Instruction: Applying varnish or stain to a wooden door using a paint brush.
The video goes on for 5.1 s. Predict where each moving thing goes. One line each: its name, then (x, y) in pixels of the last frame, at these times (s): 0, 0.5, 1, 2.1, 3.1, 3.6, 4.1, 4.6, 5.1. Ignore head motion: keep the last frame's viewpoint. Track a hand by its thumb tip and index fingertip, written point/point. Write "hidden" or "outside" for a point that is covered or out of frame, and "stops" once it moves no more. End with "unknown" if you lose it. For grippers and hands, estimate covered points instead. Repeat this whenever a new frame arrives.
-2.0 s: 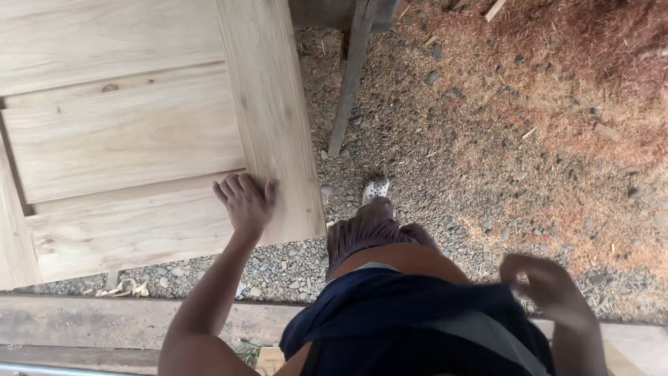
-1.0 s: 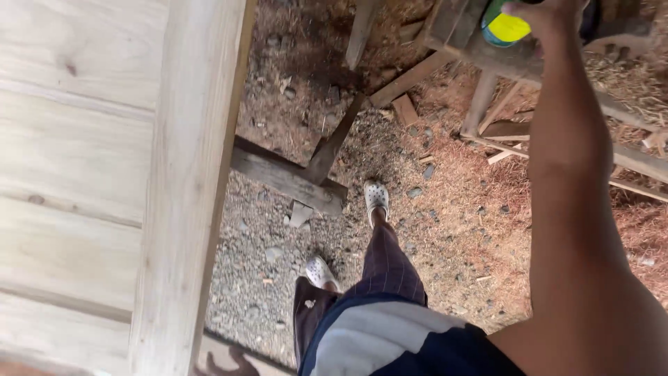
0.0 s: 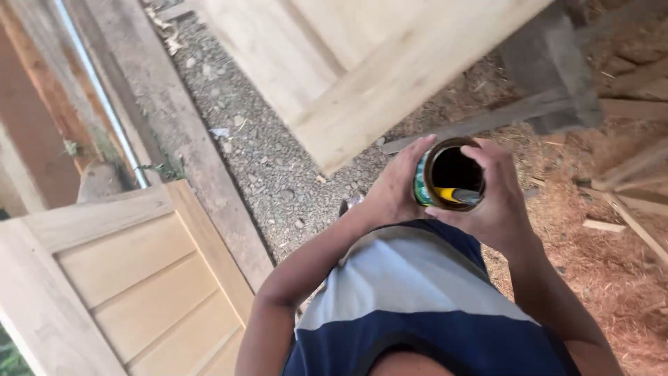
green and yellow varnish can: (449, 175) (362, 180) (359, 188) (403, 183) (447, 181) (453, 179) (452, 165) (448, 23) (429, 9)
yellow-handled paint brush: (455, 195) (352, 192) (344, 201) (459, 202) (507, 235) (546, 275) (522, 286) (429, 273) (432, 300)
left hand: (435, 207)/(430, 133) (368, 215)/(339, 155) (358, 223)/(333, 161) (380, 214)/(398, 148) (410, 193)/(468, 137) (413, 189)/(476, 132) (421, 179)/(473, 120) (428, 89)/outside (398, 79)/outside
right hand: (431, 200)/(470, 140) (353, 204)/(354, 190) (348, 211)/(347, 200) (444, 205)/(462, 204) (504, 224)/(506, 242) (546, 264)/(562, 277) (511, 291)/(521, 292) (419, 266)/(423, 270) (419, 284)/(423, 290)

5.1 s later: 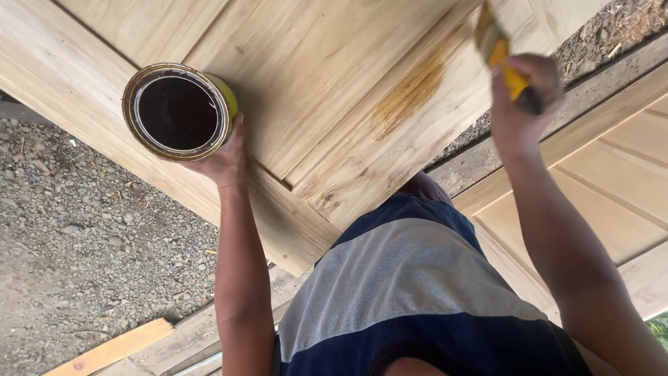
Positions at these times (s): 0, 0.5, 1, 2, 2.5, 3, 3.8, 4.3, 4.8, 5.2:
green and yellow varnish can: (179, 112) (168, 122) (158, 105) (145, 101) (148, 97) (145, 102) (170, 78) (160, 66) (145, 54) (145, 54)
yellow-handled paint brush: (506, 63) (457, 104) (521, 27) (528, 9) (483, 77) (508, 28) hidden hidden hidden (337, 10)
left hand: (242, 118)/(159, 149) (228, 123)/(157, 130) (216, 107)/(148, 113) (199, 102)/(135, 113) (206, 104)/(133, 110) (209, 113)/(137, 116) (224, 99)/(127, 97) (196, 88)/(97, 85) (139, 115)/(81, 104) (111, 93)/(93, 96)
right hand: (474, 83)/(483, 78) (462, 92)/(472, 85) (515, 21)/(523, 13) outside (483, 85)/(483, 75) (505, 31)/(508, 25) unknown

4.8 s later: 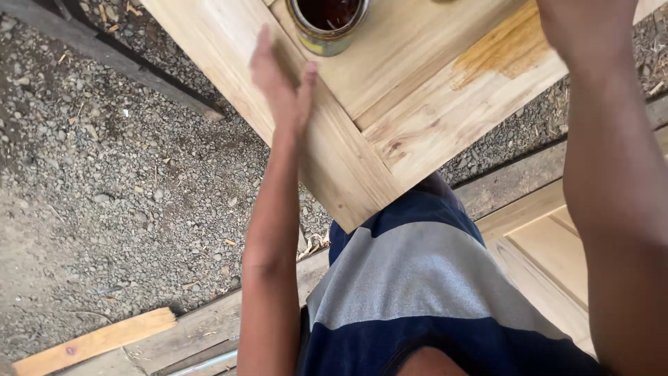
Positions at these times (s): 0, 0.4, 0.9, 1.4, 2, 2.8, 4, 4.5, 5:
green and yellow varnish can: (327, 18) (327, 18) (327, 18) (327, 18) (327, 18) (327, 18) outside outside outside
yellow-handled paint brush: hidden (536, 68) (497, 84) (431, 109) (423, 115) (475, 103) hidden hidden (496, 2)
left hand: (312, 66)/(261, 29) (286, 32)/(259, 24) (292, 22)/(263, 18) (296, 13)/(261, 12) (297, 5)/outside (292, 5)/outside (361, 25)/outside (350, 18)/outside (279, 25)/(239, 18)
right hand: outside (529, 72)/(538, 67) (492, 90)/(493, 87) (415, 117)/(422, 103) (429, 119)/(428, 112) (471, 100)/(479, 101) unknown

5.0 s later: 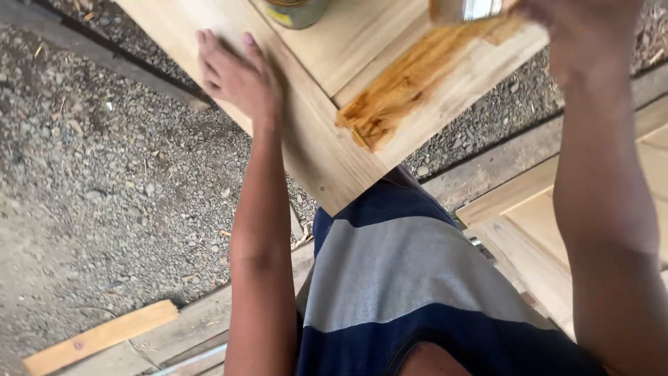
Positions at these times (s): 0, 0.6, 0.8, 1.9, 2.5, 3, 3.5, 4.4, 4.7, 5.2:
green and yellow varnish can: (295, 10) (295, 10) (295, 10) (295, 10) (295, 10) (295, 10) (295, 10) (295, 10) outside outside
yellow-handled paint brush: (491, 8) (479, 113) (573, 49) (446, 207) (445, 168) (504, 125) (493, 133) hidden hidden hidden
left hand: (254, 36)/(210, 30) (252, 18)/(201, 17) (256, 16)/(203, 14) (269, 36)/(214, 32) (272, 37)/(229, 33) (277, 27)/(222, 21) (276, 0)/outside (345, 42)/outside (338, 20)/outside (331, 13)/outside
right hand: (534, 19)/outside (481, 108)/(487, 97) (541, 61)/(551, 58) (433, 204)/(436, 194) (439, 176)/(443, 169) (476, 136)/(480, 131) (486, 142)/(490, 133) unknown

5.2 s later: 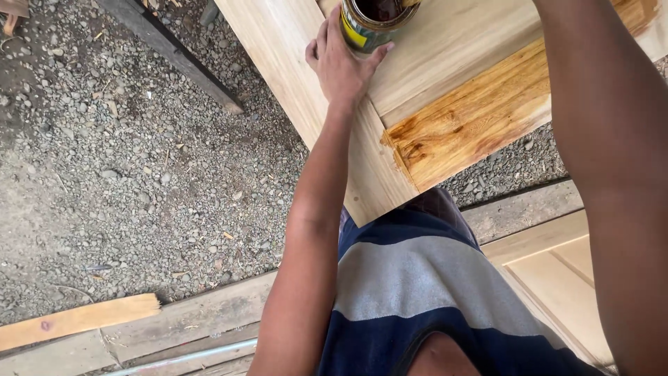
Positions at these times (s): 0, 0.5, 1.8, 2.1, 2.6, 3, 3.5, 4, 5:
green and yellow varnish can: (376, 18) outside outside outside outside outside outside outside outside
yellow-handled paint brush: hidden hidden (643, 166) (666, 138) (562, 159) (505, 190) (562, 156) (599, 108) (456, 195)
left hand: (394, 49)/(336, 5) (323, 49)/(289, 38) (344, 42)/(312, 30) (342, 48)/(309, 37) (337, 48)/(302, 36) (330, 40)/(300, 28) (338, 33)/(305, 17) (361, 29)/outside (376, 43)/outside

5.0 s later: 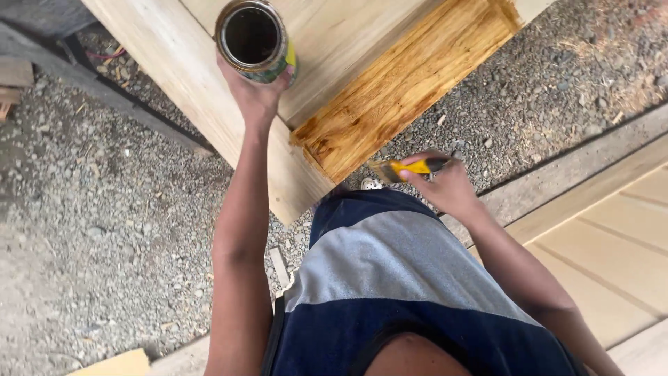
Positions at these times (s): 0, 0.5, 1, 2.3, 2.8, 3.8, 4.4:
green and yellow varnish can: (256, 42) (313, 168) (250, 120) (244, 55) outside outside outside
yellow-handled paint brush: (412, 167) (377, 106) (249, 69) (371, 185) (390, 109) outside outside
left hand: (294, 72)/(229, 36) (333, 196)/(284, 150) (270, 159)/(224, 105) (265, 101)/(223, 33) outside outside outside
right hand: (405, 171)/(408, 163) (368, 115)/(372, 106) (242, 87)/(248, 71) (379, 185)/(378, 180) (396, 111)/(396, 107) outside (333, 7)/outside

